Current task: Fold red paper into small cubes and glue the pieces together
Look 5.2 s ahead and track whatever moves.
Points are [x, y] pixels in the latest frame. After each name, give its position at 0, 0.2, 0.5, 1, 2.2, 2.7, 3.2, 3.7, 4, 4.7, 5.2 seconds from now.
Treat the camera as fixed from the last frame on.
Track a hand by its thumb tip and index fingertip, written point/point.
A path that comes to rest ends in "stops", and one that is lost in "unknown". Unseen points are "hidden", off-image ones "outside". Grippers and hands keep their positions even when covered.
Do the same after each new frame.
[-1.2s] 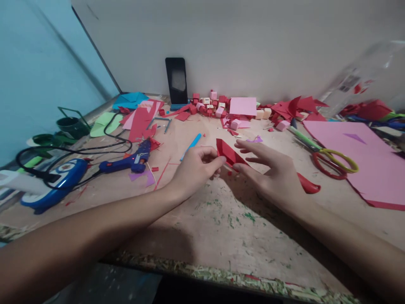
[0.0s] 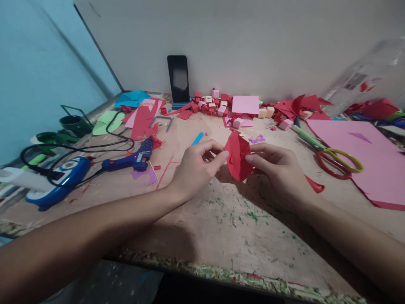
folded red paper: [238, 157] [237, 157] [239, 160] [237, 166] [239, 174] [250, 172] [247, 173] [246, 177] [236, 172] [237, 174] [238, 176]
left hand: [228, 154]/[227, 162] [230, 155]/[228, 162] [233, 159]/[231, 162] [231, 160]/[237, 163] [238, 165]/[230, 163] [243, 166]/[238, 165] [243, 166]/[236, 166] [239, 166]/[239, 170] [230, 160]/[232, 166] [227, 165]/[227, 172] [230, 165]/[229, 173]
right hand: [242, 157]/[241, 154] [239, 157]/[239, 157] [235, 162]/[238, 159] [235, 164]/[234, 164] [233, 165]/[231, 166] [235, 165]/[238, 162] [235, 162]/[237, 165] [235, 163]/[236, 168] [236, 163]/[236, 162] [240, 161]/[242, 163] [237, 167]/[237, 170]

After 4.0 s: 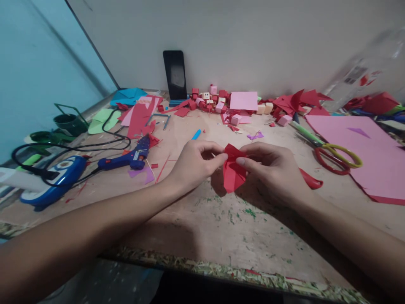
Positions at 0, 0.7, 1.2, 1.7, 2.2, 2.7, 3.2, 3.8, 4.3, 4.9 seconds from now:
folded red paper: [234, 169] [235, 171] [236, 173] [238, 172] [239, 176] [235, 178] [230, 172] stops
left hand: [227, 157]/[230, 163] [224, 162]/[225, 170] [227, 162]/[227, 170] [231, 162]/[234, 165] [236, 167]/[236, 168] [227, 168]/[233, 170] [228, 160]/[230, 164] [227, 165]/[234, 168] [232, 160]/[235, 164] [229, 162]/[234, 166]

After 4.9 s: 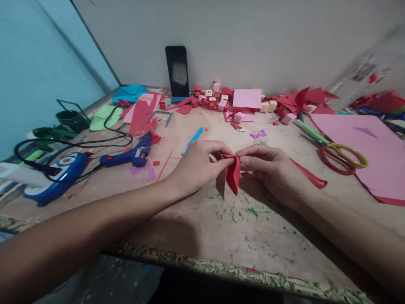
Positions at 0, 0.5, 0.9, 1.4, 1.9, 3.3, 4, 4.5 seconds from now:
folded red paper: [233, 171] [239, 170] [245, 169] [235, 170] [237, 167] [234, 170] [233, 173] [233, 175]
left hand: [232, 161]/[237, 164] [235, 154]/[238, 160] [239, 156]/[239, 156] [229, 159]/[238, 152] [233, 167]/[238, 152] [232, 158]/[236, 163] [236, 164]/[239, 165] [233, 163]/[235, 170]

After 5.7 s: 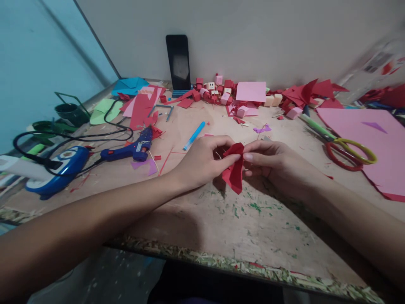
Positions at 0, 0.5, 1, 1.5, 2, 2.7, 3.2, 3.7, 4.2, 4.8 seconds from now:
folded red paper: [234, 169] [234, 170] [237, 171] [234, 173] [239, 173] [238, 168] [237, 171] [244, 173] [246, 171] [245, 169]
left hand: [239, 157]/[238, 163] [238, 158]/[235, 167] [238, 157]/[236, 167] [231, 160]/[235, 166] [234, 159]/[238, 164] [229, 159]/[234, 163] [230, 157]/[236, 162] [234, 160]/[241, 163] [241, 163]/[248, 152] [239, 166]/[245, 149]
right hand: [240, 156]/[244, 155] [240, 158]/[244, 156] [240, 157]/[243, 156] [233, 165]/[235, 161] [237, 158]/[235, 162] [246, 165]/[230, 161] [241, 163]/[230, 155] [235, 163]/[234, 158] [242, 159]/[238, 160] [242, 158]/[238, 159]

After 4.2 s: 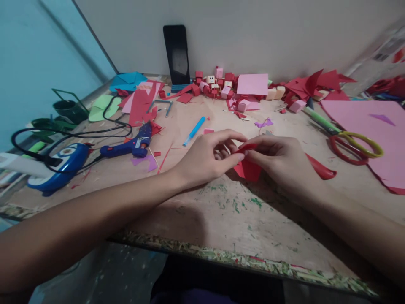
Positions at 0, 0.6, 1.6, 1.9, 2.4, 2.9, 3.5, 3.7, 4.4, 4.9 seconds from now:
folded red paper: [247, 165] [246, 164] [249, 163] [246, 164] [247, 164] [246, 163] [247, 156] stops
left hand: [242, 157]/[249, 146] [240, 161]/[246, 144] [242, 154]/[244, 158] [242, 153]/[237, 152] [244, 155]/[241, 153] [244, 151]/[238, 152] [243, 149]/[242, 150] [242, 148]/[240, 149] [243, 147]/[240, 145] [244, 145]/[241, 145]
right hand: [243, 154]/[239, 155] [243, 152]/[239, 154] [243, 151]/[243, 156] [241, 151]/[238, 156] [246, 150]/[240, 158] [242, 152]/[237, 158] [247, 149]/[240, 153] [246, 146]/[242, 147] [245, 147]/[240, 145] [249, 146]/[244, 146]

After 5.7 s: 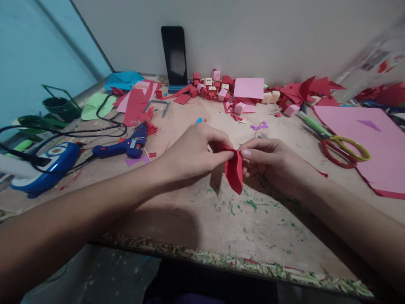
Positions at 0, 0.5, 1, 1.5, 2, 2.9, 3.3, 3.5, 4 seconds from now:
folded red paper: [234, 168] [235, 171] [237, 171] [233, 141] [239, 147] [240, 167] [245, 164] [245, 165] [243, 168]
left hand: [231, 155]/[236, 163] [234, 156]/[239, 165] [234, 155]/[238, 164] [228, 137]/[226, 143] [231, 154]/[228, 157] [231, 151]/[230, 154] [239, 148]/[241, 157] [237, 149]/[239, 155] [235, 151]/[238, 154]
right hand: [238, 153]/[240, 155] [240, 156]/[242, 158] [239, 154]/[242, 157] [231, 158]/[230, 133] [230, 158]/[231, 145] [239, 149]/[237, 151] [240, 146]/[242, 149] [240, 148]/[241, 150] [238, 149]/[240, 152]

